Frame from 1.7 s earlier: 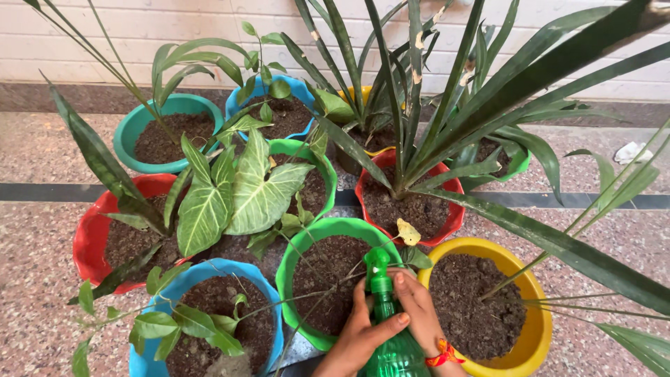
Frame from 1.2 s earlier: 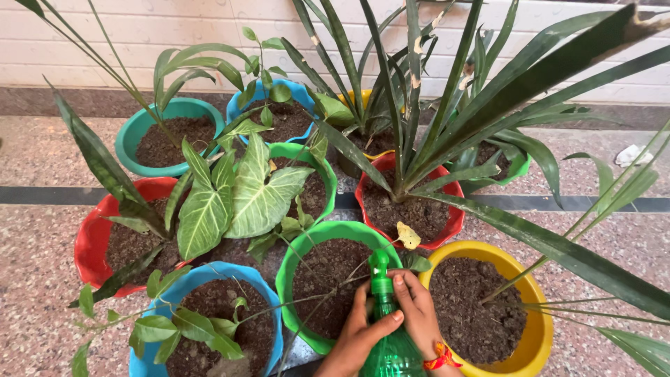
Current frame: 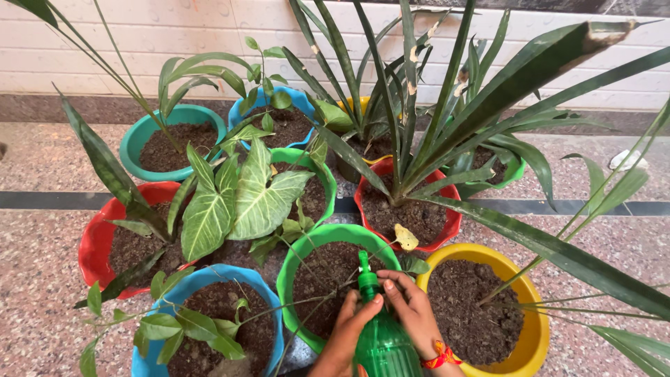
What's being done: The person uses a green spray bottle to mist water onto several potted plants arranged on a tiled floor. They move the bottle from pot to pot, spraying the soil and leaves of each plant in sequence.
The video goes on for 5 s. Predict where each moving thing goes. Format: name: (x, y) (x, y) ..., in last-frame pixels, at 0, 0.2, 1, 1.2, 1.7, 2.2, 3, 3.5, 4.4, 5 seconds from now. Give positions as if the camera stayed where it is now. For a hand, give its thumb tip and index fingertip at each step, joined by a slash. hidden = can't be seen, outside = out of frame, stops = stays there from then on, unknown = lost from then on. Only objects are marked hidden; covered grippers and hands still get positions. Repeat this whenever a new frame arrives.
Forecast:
green spray bottle: (379, 327) (378, 322) (386, 334) (388, 331) (390, 332) (390, 332) (366, 274) (366, 281) (363, 287) (348, 259)
left hand: (377, 299)/(376, 290) (373, 295)/(373, 285) (377, 297)/(352, 292) (376, 299)/(352, 299) (371, 295)/(358, 298) (369, 294)/(355, 295) (328, 288)/(343, 262) (332, 293)/(347, 265) (350, 313)/(340, 275) (386, 334)/(319, 267)
right hand: (387, 284)/(378, 276) (386, 285)/(376, 275) (382, 327)/(371, 299) (386, 313)/(370, 298) (384, 292)/(372, 293) (385, 292)/(374, 299) (358, 226)/(337, 224) (363, 231)/(338, 224) (349, 235)/(335, 239) (333, 209)/(319, 216)

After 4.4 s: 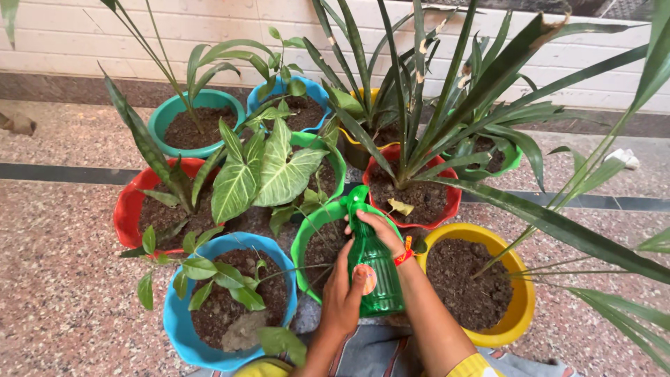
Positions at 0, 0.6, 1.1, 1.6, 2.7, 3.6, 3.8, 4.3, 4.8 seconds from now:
green spray bottle: (370, 254) (357, 228) (372, 231) (370, 230) (417, 256) (435, 268) stops
left hand: (359, 268)/(350, 241) (390, 285)/(333, 228) (399, 283)/(356, 233) (396, 278)/(351, 231) (423, 328)/(392, 252) (431, 335)/(417, 265) (431, 335)/(417, 268) stops
right hand: (358, 210)/(345, 215) (345, 186)/(331, 193) (360, 185)/(337, 191) (363, 188)/(338, 192) (428, 205)/(406, 196) (443, 226)/(425, 215) stops

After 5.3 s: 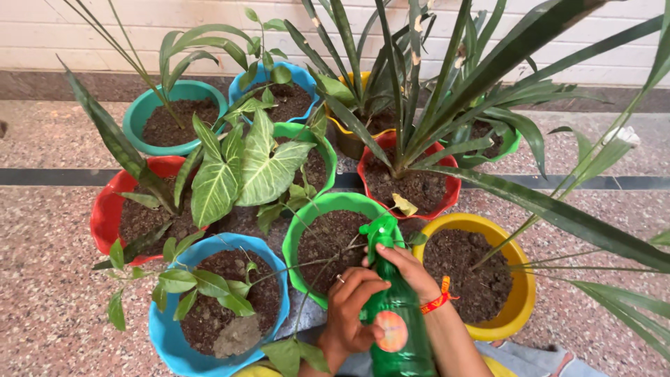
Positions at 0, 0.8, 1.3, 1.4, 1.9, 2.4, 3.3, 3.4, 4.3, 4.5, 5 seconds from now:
green spray bottle: (390, 296) (376, 293) (376, 291) (378, 290) (372, 295) (353, 315) (228, 360) (244, 357) (272, 351) (275, 349) (268, 351)
left hand: (384, 332)/(384, 284) (358, 275)/(365, 266) (358, 262)/(362, 254) (365, 264)/(360, 248) (386, 291)/(342, 242) (348, 295)/(343, 261) (229, 327)/(231, 305) (237, 330)/(238, 306) (257, 321)/(257, 312) (257, 321)/(255, 313) (252, 325)/(253, 314)
right hand: (378, 244)/(363, 248) (363, 244)/(358, 246) (368, 247)/(355, 240) (369, 244)/(355, 238) (380, 248)/(362, 234) (365, 251)/(371, 261) stops

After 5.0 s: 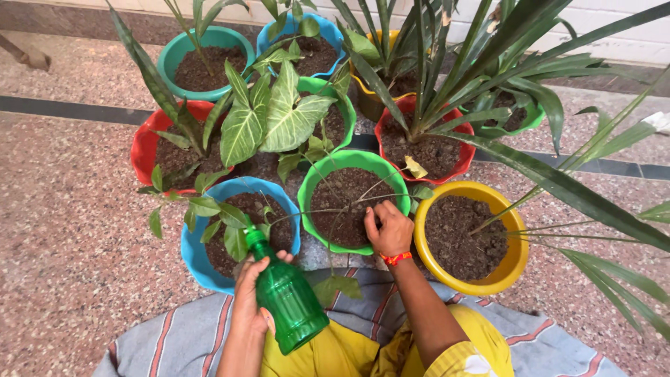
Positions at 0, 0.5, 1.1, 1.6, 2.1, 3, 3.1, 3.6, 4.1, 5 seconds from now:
green spray bottle: (277, 285) (370, 281) (451, 268) (442, 247) (431, 247) (432, 240) stops
left hand: (265, 260)/(267, 253) (369, 280)/(352, 214) (428, 253)/(418, 219) (415, 299)/(428, 232) (412, 296)/(413, 229) (413, 288)/(414, 224) (414, 285)/(413, 222) (414, 284)/(413, 221) (415, 285)/(412, 222) (411, 299)/(408, 234)
right hand: (369, 208)/(377, 219) (392, 213)/(379, 212) (463, 243)/(453, 224) (461, 224)/(450, 223) (464, 214)/(459, 216) (466, 211)/(457, 211) (466, 210)/(457, 208) (464, 209)/(456, 205) (464, 207)/(455, 205) (453, 212)/(443, 191)

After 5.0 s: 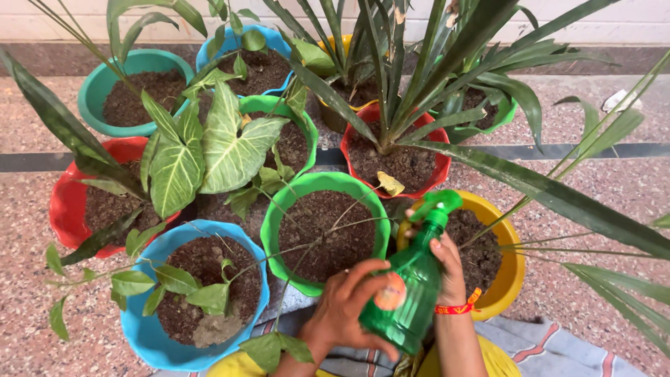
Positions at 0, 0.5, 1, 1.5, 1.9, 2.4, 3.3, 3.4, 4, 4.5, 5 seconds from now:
green spray bottle: (412, 272) (382, 301) (379, 301) (376, 301) (374, 303) (371, 304) (371, 300) (371, 302) (369, 302) (424, 277) (434, 252)
left hand: (400, 357)/(387, 276) (363, 274)/(361, 277) (360, 265)/(358, 274) (353, 261)/(354, 272) (353, 261)/(350, 276) (350, 261)/(349, 276) (344, 257)/(347, 275) (345, 257)/(346, 275) (345, 257)/(345, 275) (373, 282)/(378, 264) (405, 318)/(400, 258)
right hand: (433, 240)/(419, 214) (380, 258)/(359, 245) (375, 258)/(361, 245) (366, 261)/(354, 249) (363, 261)/(353, 247) (361, 261)/(351, 248) (362, 259)/(353, 241) (360, 259)/(352, 244) (360, 259)/(354, 257) (433, 226)/(410, 214) (446, 204)/(429, 196)

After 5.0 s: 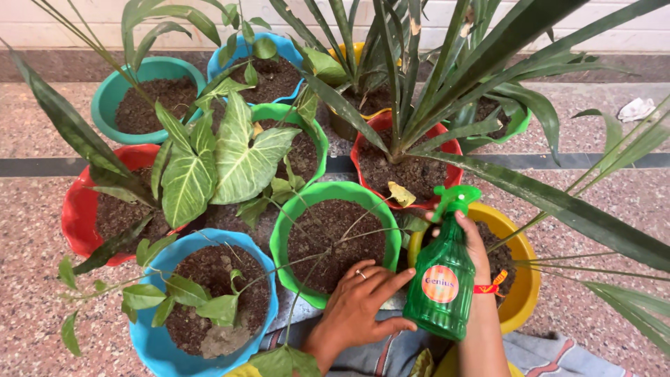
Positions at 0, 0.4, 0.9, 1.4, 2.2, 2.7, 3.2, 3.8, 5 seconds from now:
green spray bottle: (445, 262) (443, 261) (444, 262) (444, 259) (444, 261) (443, 260) (438, 265) (438, 265) (412, 307)
left hand: (416, 330)/(411, 269) (416, 327)/(406, 266) (415, 329)/(406, 268) (413, 326)/(405, 265) (412, 326)/(405, 267) (411, 321)/(404, 264) (408, 330)/(402, 261) (404, 326)/(403, 260) (392, 307)/(377, 302)
right hand: (458, 213)/(440, 205) (455, 209)/(438, 203) (455, 211)/(437, 202) (459, 212)/(440, 202) (460, 211)/(440, 204) (464, 211)/(444, 200) (458, 214)/(439, 201) (459, 214)/(444, 205) (386, 261)/(382, 260)

